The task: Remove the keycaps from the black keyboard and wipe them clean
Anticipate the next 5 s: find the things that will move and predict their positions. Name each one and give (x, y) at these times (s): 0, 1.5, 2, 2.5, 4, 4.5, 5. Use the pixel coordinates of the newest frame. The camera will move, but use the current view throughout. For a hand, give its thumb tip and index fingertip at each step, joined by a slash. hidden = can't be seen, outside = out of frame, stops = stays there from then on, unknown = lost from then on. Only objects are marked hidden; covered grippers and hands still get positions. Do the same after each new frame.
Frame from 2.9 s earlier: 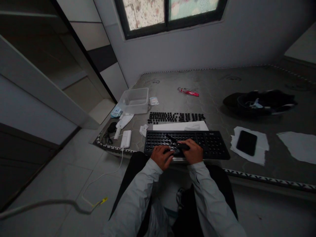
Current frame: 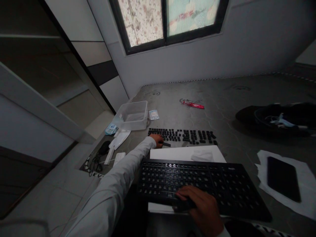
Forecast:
black-handled prying tool: (183, 205) (226, 215) (207, 208) (197, 202) hidden (195, 209) (197, 209)
left hand: (163, 146)/(162, 142) (175, 189)/(175, 184) (189, 207)/(186, 195) (188, 207)/(186, 195) (186, 208)/(184, 196) (186, 204)/(186, 195) (187, 200)/(187, 196)
right hand: (190, 198)/(178, 197) (230, 200)/(217, 206) (219, 192)/(210, 202) (202, 183)/(197, 195) unknown

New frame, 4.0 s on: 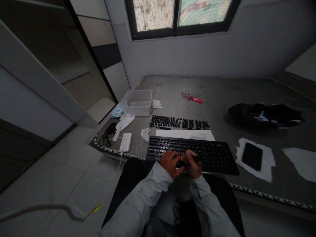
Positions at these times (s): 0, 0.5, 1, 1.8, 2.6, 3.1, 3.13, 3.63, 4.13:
left hand: (183, 166)/(182, 159) (183, 163)/(183, 159) (184, 160)/(184, 159) (187, 163)/(185, 158) (179, 153)/(180, 151) (179, 153)/(179, 150) (179, 154)/(179, 150) (178, 153)/(179, 151) (179, 155)/(177, 153)

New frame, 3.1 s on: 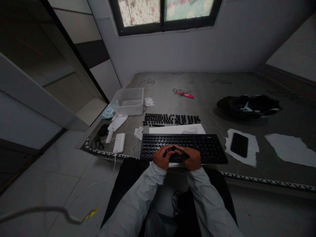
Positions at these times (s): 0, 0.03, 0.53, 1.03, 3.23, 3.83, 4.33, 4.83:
black-handled prying tool: (181, 154) (181, 154) (181, 156) (180, 158) (211, 147) (214, 158) (202, 156) (194, 153)
small black keycap: (172, 149) (172, 149) (171, 149) (170, 151) (165, 120) hidden hidden hidden
left hand: (173, 150)/(173, 147) (173, 150)/(173, 147) (172, 150)/(173, 147) (173, 152)/(171, 149) (169, 117)/(167, 117) (181, 156)/(180, 153) (183, 160)/(181, 154) (183, 160)/(181, 154)
right hand: (176, 151)/(174, 146) (176, 151)/(174, 146) (176, 152)/(174, 146) (177, 153)/(174, 148) (211, 146)/(211, 145) (213, 150)/(206, 155) (210, 146)/(200, 154) (205, 142)/(197, 152)

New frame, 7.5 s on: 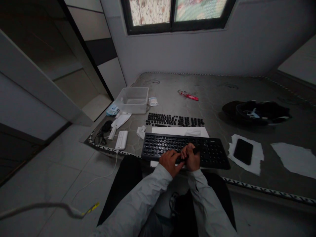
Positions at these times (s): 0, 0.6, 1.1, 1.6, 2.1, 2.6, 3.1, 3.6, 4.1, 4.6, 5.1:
black-handled prying tool: (188, 155) (191, 160) (196, 157) (196, 156) (201, 150) (220, 151) (222, 154) (222, 155) (222, 156) (222, 154) (221, 167)
small black keycap: hidden hidden (177, 155) (177, 154) (175, 154) (163, 135) (170, 117) (174, 124) (174, 125) hidden hidden
left hand: (183, 163)/(181, 157) (181, 162)/(183, 156) (180, 157)/(180, 152) (178, 158)/(178, 152) (177, 155)/(176, 152) (165, 137)/(163, 133) (171, 118)/(169, 116) (174, 126)/(173, 124) (174, 126)/(173, 124) (173, 116)/(171, 115) (184, 152)/(182, 148)
right hand: (189, 144)/(186, 154) (193, 155)/(191, 164) (191, 149)/(193, 159) (190, 149)/(193, 159) (200, 146)/(200, 152) (218, 149)/(222, 146) (218, 150)/(222, 150) (218, 152)/(223, 150) (218, 153)/(222, 151) (221, 151)/(223, 150) (220, 158)/(209, 162)

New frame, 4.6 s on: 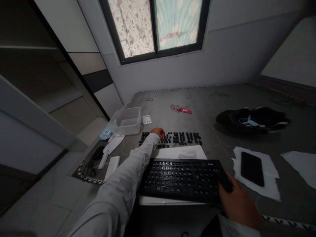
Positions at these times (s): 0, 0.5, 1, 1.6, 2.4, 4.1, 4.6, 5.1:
black-handled prying tool: (224, 180) (221, 206) (219, 200) (198, 192) (189, 188) (188, 204) (204, 203) (189, 188)
left hand: (165, 136)/(164, 134) (178, 182)/(176, 177) (186, 198)/(184, 188) (187, 199)/(184, 188) (187, 200)/(183, 188) (182, 193)/(182, 189) (184, 193)/(183, 189) (181, 187)/(181, 185)
right hand: (221, 178)/(224, 173) (215, 193)/(207, 197) (218, 185)/(214, 200) (201, 176)/(201, 189) (188, 171)/(187, 185) (178, 194)/(184, 201) (195, 188)/(199, 201) (189, 190)/(186, 185)

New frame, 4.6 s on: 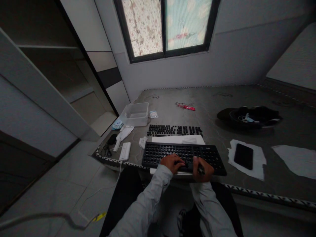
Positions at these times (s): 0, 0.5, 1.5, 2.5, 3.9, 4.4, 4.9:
black-handled prying tool: (199, 168) (189, 163) (189, 162) (188, 162) (199, 159) (197, 159) (200, 159)
small black keycap: hidden (181, 163) (177, 155) (181, 157) hidden hidden hidden
left hand: (185, 165)/(184, 163) (182, 161)/(183, 161) (178, 157)/(178, 151) (181, 159)/(181, 156) unknown
right hand: (193, 158)/(196, 168) (189, 164)/(186, 161) (186, 158)/(185, 156) (187, 158)/(183, 155) (198, 153)/(198, 154) (195, 152)/(195, 154) (199, 152)/(199, 154)

